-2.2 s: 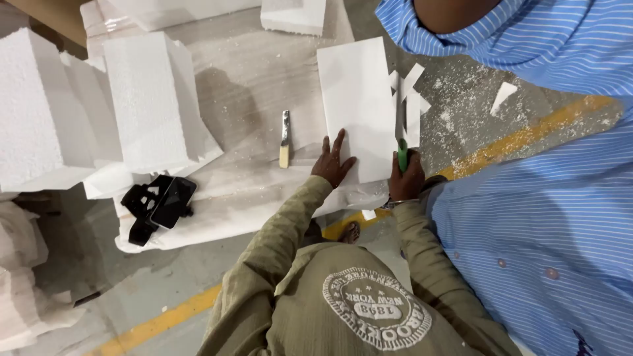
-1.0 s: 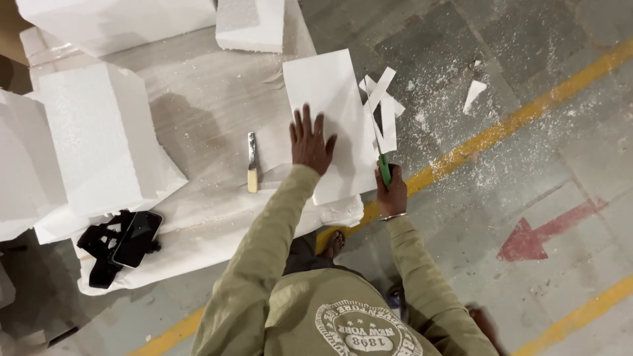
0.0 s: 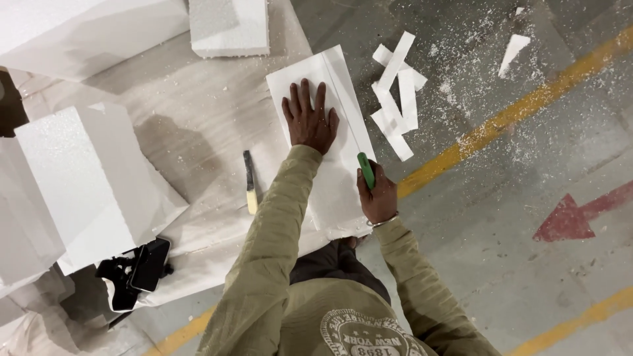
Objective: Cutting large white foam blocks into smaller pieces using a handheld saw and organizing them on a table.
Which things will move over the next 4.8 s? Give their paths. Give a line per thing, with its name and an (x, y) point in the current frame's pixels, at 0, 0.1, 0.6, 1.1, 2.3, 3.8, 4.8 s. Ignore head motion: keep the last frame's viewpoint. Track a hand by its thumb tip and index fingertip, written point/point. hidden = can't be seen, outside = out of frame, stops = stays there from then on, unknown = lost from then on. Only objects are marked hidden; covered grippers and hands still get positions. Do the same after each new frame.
hand saw with green handle: (352, 136) (352, 136) (349, 137) (356, 138) (346, 140) (342, 106) (344, 108)
narrow white foam block: (77, 188) (77, 188) (77, 188) (77, 188) (94, 184) (270, 163) (272, 167)
left hand: (331, 111)/(320, 84) (330, 111)/(320, 83) (328, 111)/(317, 81) (335, 115)/(318, 91) (121, 187)/(71, 199) (284, 159)/(278, 153) (286, 160)/(284, 164)
right hand: (360, 171)/(365, 162) (358, 170)/(364, 161) (354, 170)/(358, 163) (357, 175)/(358, 166) (343, 167)/(352, 163) (341, 149)/(349, 144) (341, 151)/(350, 144)

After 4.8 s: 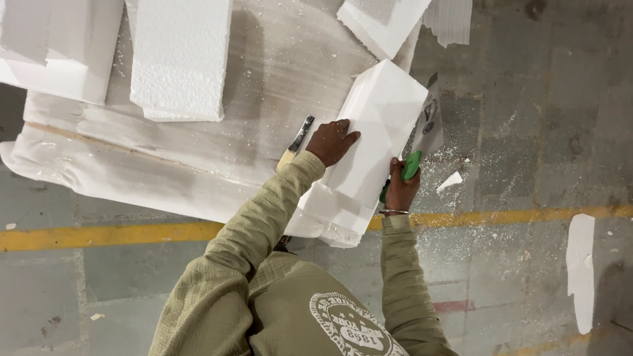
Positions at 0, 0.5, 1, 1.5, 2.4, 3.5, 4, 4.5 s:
hand saw with green handle: (423, 133) (423, 133) (441, 159) (418, 151) hidden (405, 117) (392, 125) (391, 131)
narrow white foam block: (376, 133) (376, 133) (367, 120) (373, 118) hidden (375, 110) (356, 110) (260, 25)
left hand: (359, 134)/(346, 135) (354, 139)/(353, 111) (361, 132)/(346, 111) (365, 127)/(347, 101) (356, 125)/(361, 104) (372, 130)/(363, 88) (349, 113)/(317, 77) (256, 36)/outside
right hand: (395, 160)/(400, 161) (392, 159)/(399, 162) (416, 183)/(412, 185) (403, 177)/(400, 175) (436, 184)/(450, 181) (389, 145)/(397, 140) (377, 157)/(384, 152) (373, 159)/(382, 156)

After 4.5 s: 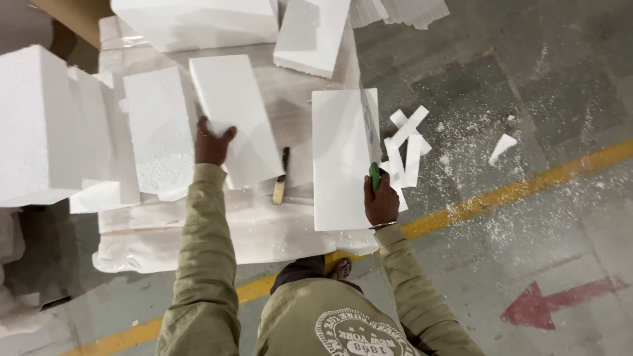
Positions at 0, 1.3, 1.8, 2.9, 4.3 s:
hand saw with green handle: (372, 146) (382, 127) (377, 106) (381, 108) (390, 185)
left hand: (235, 129)/(204, 117) (367, 130)/(364, 106) (366, 124)/(364, 100) (369, 123)/(365, 98) (368, 118)/(364, 94)
right hand: (366, 178)/(376, 171) (380, 162)/(389, 150) (377, 131)/(386, 120) (380, 139)/(390, 127) (393, 218)/(402, 206)

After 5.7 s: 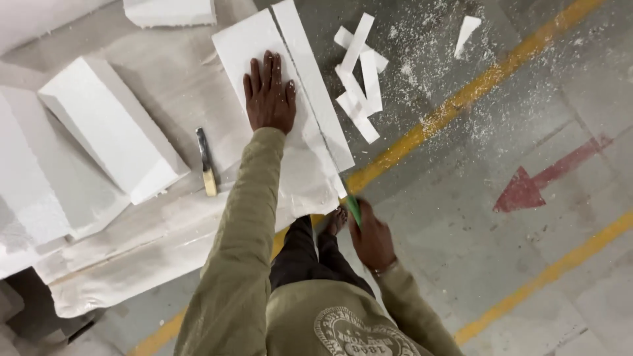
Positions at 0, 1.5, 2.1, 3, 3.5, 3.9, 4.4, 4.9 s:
hand saw with green handle: (339, 178) (375, 130) (375, 139) (404, 147) (411, 166) (418, 184) (428, 210) (371, 193)
white foam block: (282, 104) (294, 117) (251, 107) (56, 227) stops
white foam block: (44, 20) (44, 20) (44, 20) (35, 5) outside outside (235, 93) (272, 150)
left hand: (290, 89)/(276, 62) (285, 137)/(257, 137) (278, 168)/(240, 143) (46, 24)/outside outside outside (190, 99)/(188, 105) (238, 152)/(244, 154)
right hand: (350, 215)/(355, 199) (373, 176)/(374, 165) (366, 176)/(371, 162) (391, 176)/(395, 177) unknown

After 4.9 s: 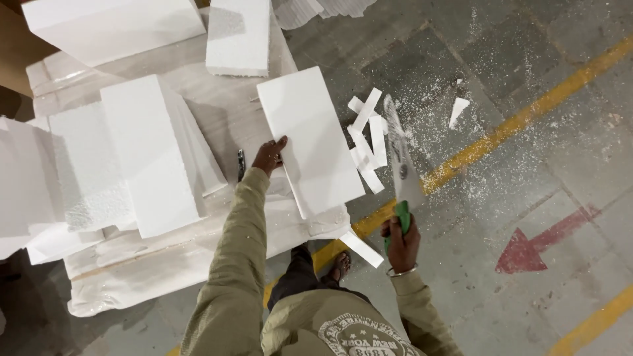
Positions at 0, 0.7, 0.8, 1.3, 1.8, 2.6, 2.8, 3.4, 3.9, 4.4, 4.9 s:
hand saw with green handle: (402, 170) (334, 131) (333, 132) (329, 133) (327, 134) (326, 133) (325, 131) (325, 126) (316, 129) (316, 115) (322, 125)
left hand: (285, 136)/(286, 143) (291, 149)/(280, 145) (292, 145)/(273, 139) (316, 135)/(305, 117) (315, 135)/(310, 113) (321, 139)/(308, 115) (319, 134)/(307, 111) (317, 137)/(305, 113) (315, 136)/(304, 114) stops
right hand: (394, 218)/(392, 213) (337, 168)/(340, 163) (339, 169)/(341, 163) (336, 170)/(340, 163) (336, 170)/(340, 162) (335, 169)/(342, 157) (334, 169)/(341, 156) (332, 165)/(335, 159) (326, 169)/(332, 160) (325, 145)/(330, 138) (326, 157)/(333, 151)

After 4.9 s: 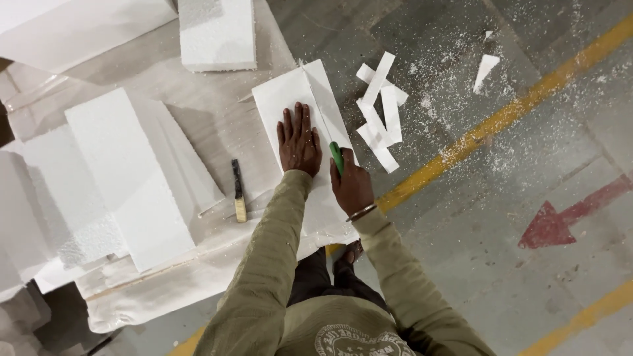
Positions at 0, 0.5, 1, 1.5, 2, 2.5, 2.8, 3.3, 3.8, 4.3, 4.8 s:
hand saw with green handle: (323, 124) (327, 144) (327, 135) (316, 110) (325, 131) (330, 133) (352, 191) (360, 211) (363, 222) (363, 216) (365, 211)
left hand: (313, 131)/(305, 106) (309, 129)/(302, 105) (307, 126)/(300, 101) (311, 125)/(302, 101) (309, 121)/(300, 97) (311, 120)/(301, 95) (308, 117)/(298, 94) (305, 114)/(297, 90) (303, 111)/(294, 87) stops
right hand: (331, 160)/(338, 152) (336, 180)/(344, 170) (338, 170)/(344, 162) (326, 142)/(335, 138) (335, 163)/(342, 156) (341, 173)/(347, 167) (361, 224)/(366, 212) (370, 251)/(379, 233) (373, 258)/(379, 246) (373, 253)/(379, 240) (373, 238)/(380, 226)

